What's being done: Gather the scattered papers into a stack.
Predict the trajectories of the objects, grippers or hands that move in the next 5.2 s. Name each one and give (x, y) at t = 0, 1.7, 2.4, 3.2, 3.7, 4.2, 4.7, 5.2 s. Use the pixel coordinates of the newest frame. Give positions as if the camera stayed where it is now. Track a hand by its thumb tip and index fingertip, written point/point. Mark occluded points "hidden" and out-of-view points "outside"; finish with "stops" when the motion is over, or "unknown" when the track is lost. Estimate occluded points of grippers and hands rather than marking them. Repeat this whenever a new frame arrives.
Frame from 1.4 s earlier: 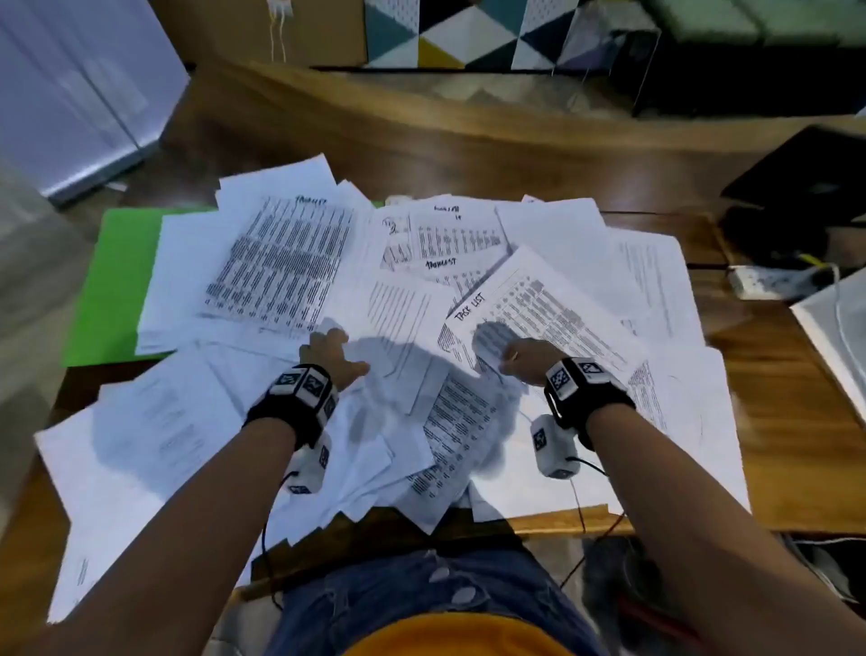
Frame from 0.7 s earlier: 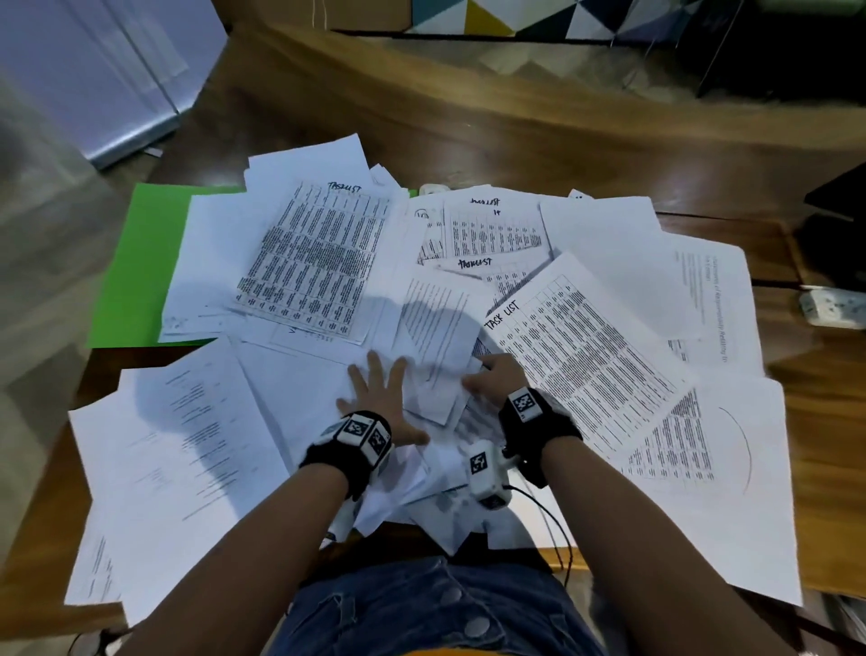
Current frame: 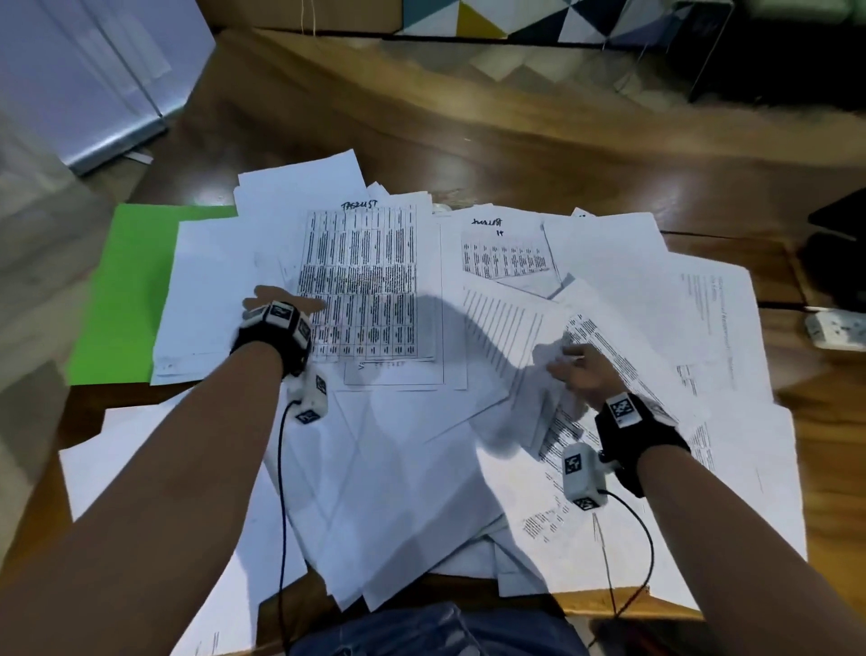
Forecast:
paper stack headed TASKLIST: (360, 280) (441, 400) (527, 370) (543, 363) (536, 373) (491, 403) (478, 391) (466, 397)
left hand: (325, 304)/(264, 295) (354, 394)/(313, 395) (347, 394)/(302, 348) (359, 312)/(350, 306) (383, 358)/(389, 365) (419, 344)/(399, 312) (423, 317)/(421, 312) unknown
right hand: (542, 369)/(559, 353) (482, 391)/(509, 369) (582, 381)/(595, 374) (611, 378)/(609, 382) (584, 340)/(589, 343) (522, 360)/(523, 329) (523, 351)/(526, 348) (505, 344)/(517, 340)

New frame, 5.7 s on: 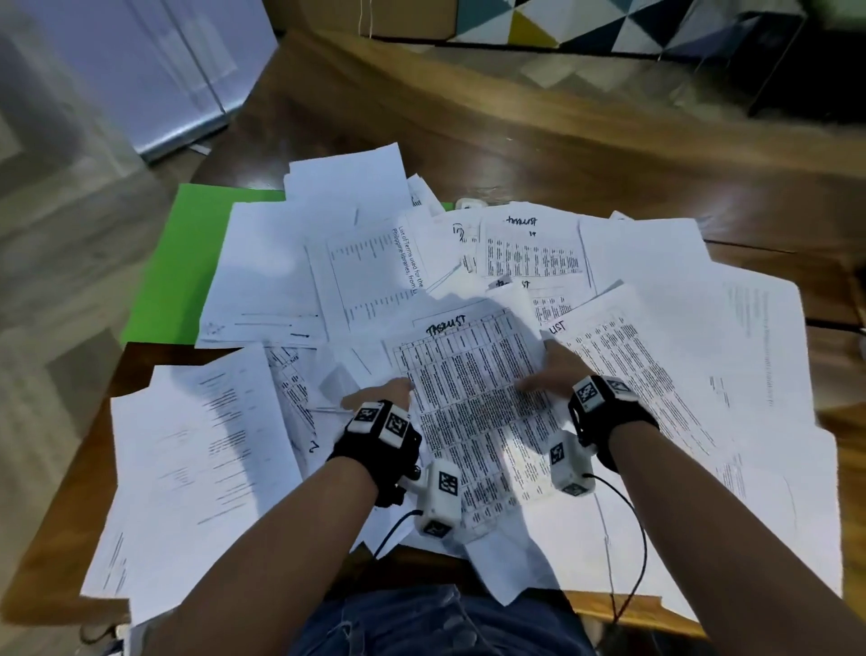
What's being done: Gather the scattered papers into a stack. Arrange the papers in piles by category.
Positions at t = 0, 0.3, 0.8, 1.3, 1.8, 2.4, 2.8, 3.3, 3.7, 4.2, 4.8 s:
paper stack headed TASKLIST: (474, 413) (459, 420) (476, 330) (483, 235) (503, 208) (501, 210) (499, 207) (517, 211) (514, 204) (448, 326) (415, 372)
table sheets headed TASK LIST: (636, 376) (636, 376) (636, 376) (636, 376) (636, 376) (636, 376) (636, 376) (636, 376) (644, 393) (649, 402) (590, 398)
left hand: (412, 385)/(377, 401) (411, 384)/(382, 384) (431, 295)/(415, 294) (446, 203)/(428, 176) (458, 191)/(437, 162) (462, 200)/(442, 184) (455, 212)/(449, 170) (480, 178)/(424, 130) (477, 207)/(472, 174) (399, 297)/(400, 278) (369, 361)/(356, 338)
right hand: (509, 391)/(535, 346) (506, 394)/(518, 365) (547, 313)/(575, 272) (554, 289)/(561, 268) (570, 241)/(592, 215) (561, 239)/(590, 197) (562, 225)/(584, 186) (582, 234)/(635, 191) (560, 245)/(580, 196) (647, 373)/(678, 366) (631, 379)/(648, 359)

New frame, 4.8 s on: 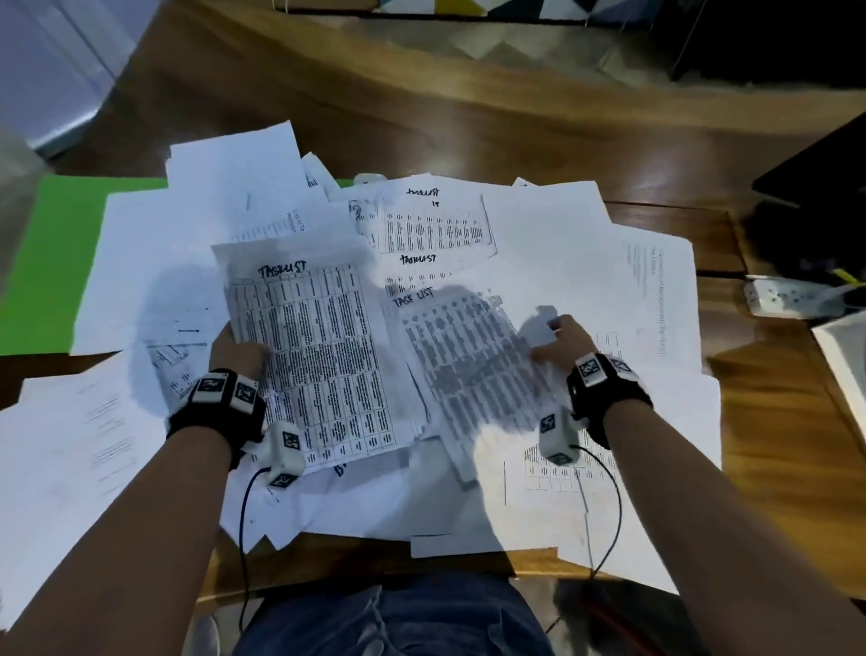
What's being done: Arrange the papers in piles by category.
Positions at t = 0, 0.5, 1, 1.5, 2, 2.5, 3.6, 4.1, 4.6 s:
paper stack headed TASKLIST: (318, 358) (286, 354) (283, 339) (372, 307) (403, 303) (404, 311) hidden hidden hidden
table sheets headed TASK LIST: (467, 365) (426, 357) (425, 330) (542, 289) (537, 288) (555, 264) (408, 323) (397, 308) (400, 301)
left hand: (262, 351)/(249, 329) (231, 343)/(219, 324) (232, 334)/(218, 319) (325, 289)/(306, 271) (353, 288)/(341, 268) (363, 256)/(329, 272) (381, 290)/(328, 280) (369, 286)/(337, 276) (366, 271)/(350, 275)
right hand: (532, 344)/(550, 323) (467, 371)/(545, 349) (486, 340)/(507, 337) (601, 297)/(603, 302) (572, 287)/(637, 262) (621, 254)/(617, 256) (477, 311)/(486, 302) (489, 265)/(508, 246) (530, 192)/(581, 201)

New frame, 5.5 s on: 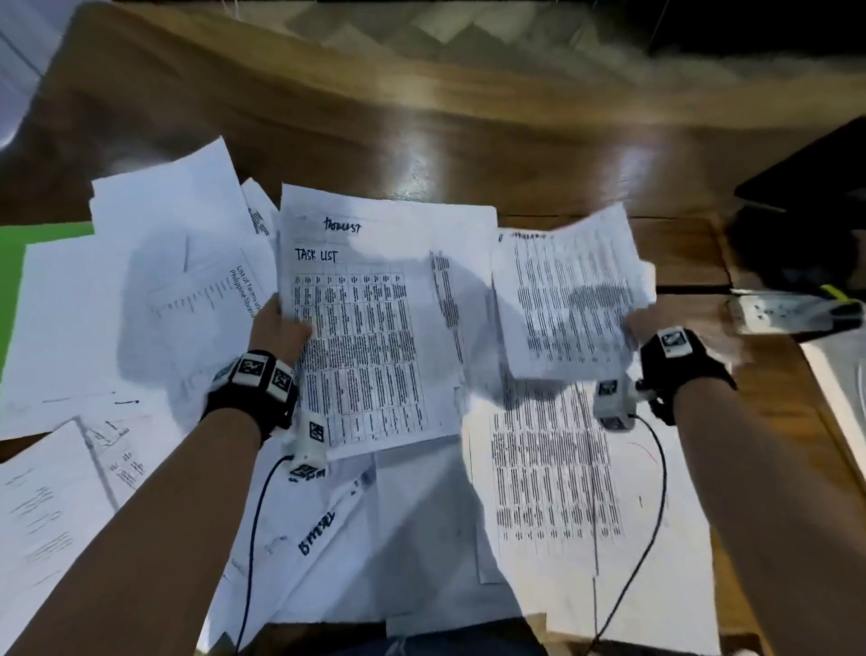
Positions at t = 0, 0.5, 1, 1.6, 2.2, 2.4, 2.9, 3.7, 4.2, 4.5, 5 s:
table sheets headed TASK LIST: (359, 345) (360, 390) (365, 392) (357, 400) (339, 421) (340, 421) (344, 425) (348, 428) (357, 428) (358, 467) hidden
task list sheets with red mark: (568, 300) (568, 333) (577, 278) (572, 313) (525, 448) (524, 449) (611, 455) (583, 389) (453, 178) (394, 306) (345, 377)
left hand: (306, 323)/(307, 308) (305, 369)/(300, 345) (311, 374)/(305, 349) (298, 385)/(296, 358) (280, 404)/(280, 382) (282, 406)/(277, 380) (282, 410)/(276, 384) (294, 409)/(292, 392) (303, 396)/(291, 383) (261, 340)/(290, 371) (313, 364)/(287, 363)
right hand: (626, 318)/(633, 310) (582, 344)/(666, 333) (624, 266)/(639, 279) (636, 300)/(650, 296) (573, 466)/(632, 433) (582, 461)/(609, 446) (616, 484)/(708, 468) (642, 375)/(645, 350) (535, 161)/(555, 112) (468, 298)/(469, 289) (382, 385)/(438, 332)

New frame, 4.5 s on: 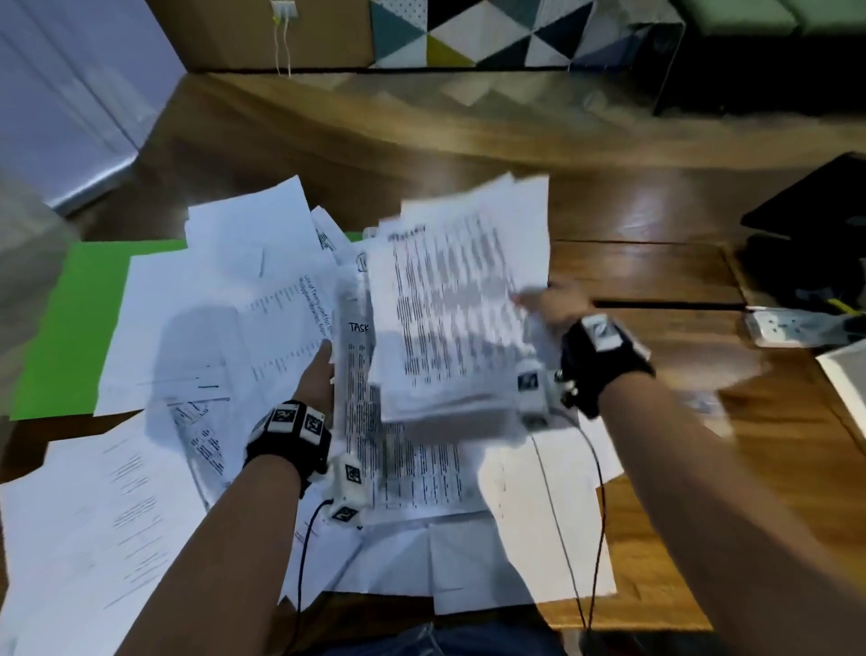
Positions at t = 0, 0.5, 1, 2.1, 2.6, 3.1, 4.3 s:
task list sheets with red mark: (449, 300) (403, 367) (382, 368) (388, 370) (390, 371) (374, 372) hidden
numbered task list sheets: (470, 289) (470, 289) (470, 289) (506, 251) (585, 196) (505, 349) (397, 389)
left hand: (332, 331)/(345, 368) (372, 355)/(345, 358) (339, 385)/(323, 376) (346, 384)/(311, 372) (346, 387)/(311, 378) (346, 390)/(326, 380) (361, 371)/(319, 375)
right hand: (510, 298)/(511, 291) (431, 375)/(478, 334) (507, 350)/(557, 332) (601, 258)/(586, 254) (629, 259)/(642, 263) (554, 382)/(556, 382) (464, 379)/(486, 341)

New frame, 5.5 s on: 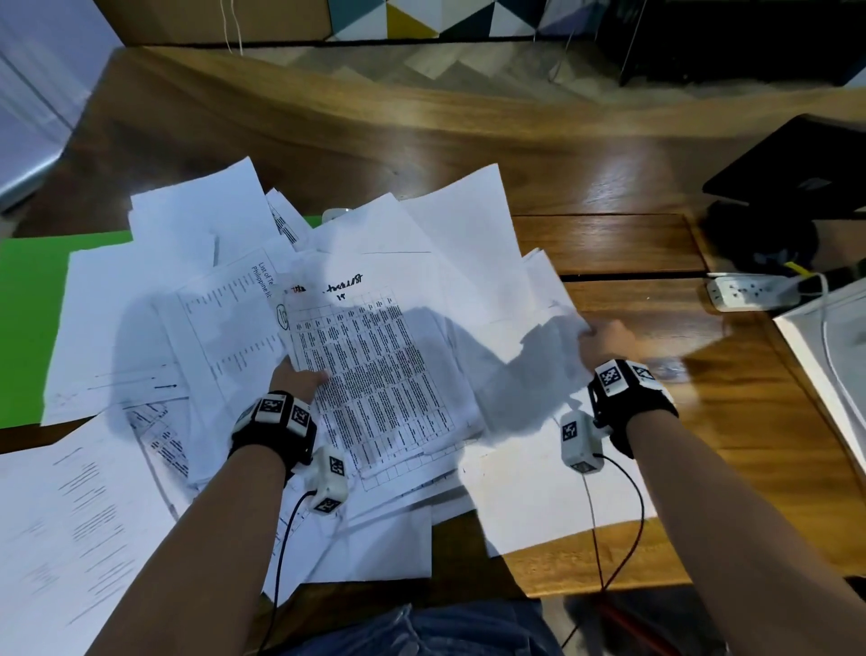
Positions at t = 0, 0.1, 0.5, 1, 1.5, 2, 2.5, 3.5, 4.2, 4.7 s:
numbered task list sheets: (376, 379) (373, 379) (373, 381) (378, 376) (377, 376) (323, 369) hidden hidden hidden hidden
bunch of blank white sheets: (541, 413) (565, 399) (606, 326) (626, 203) (551, 93) (385, 370) (345, 372) (355, 382) (345, 288) (363, 250)
sheet with printed paragraphs: hidden hidden hidden hidden hidden hidden (445, 244) (520, 135) (383, 380) (381, 371)
left hand: (330, 372)/(293, 361) (327, 374)/(289, 359) (324, 377)/(299, 356) (323, 376)/(296, 356) (325, 368)/(311, 356) (285, 317)/(321, 329) (337, 370)/(316, 358) (311, 329)/(310, 343) (335, 380)/(317, 373) (341, 382)/(325, 365)
right hand: (590, 331)/(587, 335) (627, 315)/(624, 320) (694, 280)/(676, 263) (692, 185)/(685, 139) (667, 101)/(659, 33) (507, 289)/(499, 285) (450, 345)/(447, 314) (586, 229)/(580, 214) (457, 398)/(479, 375) (444, 367)/(480, 333)

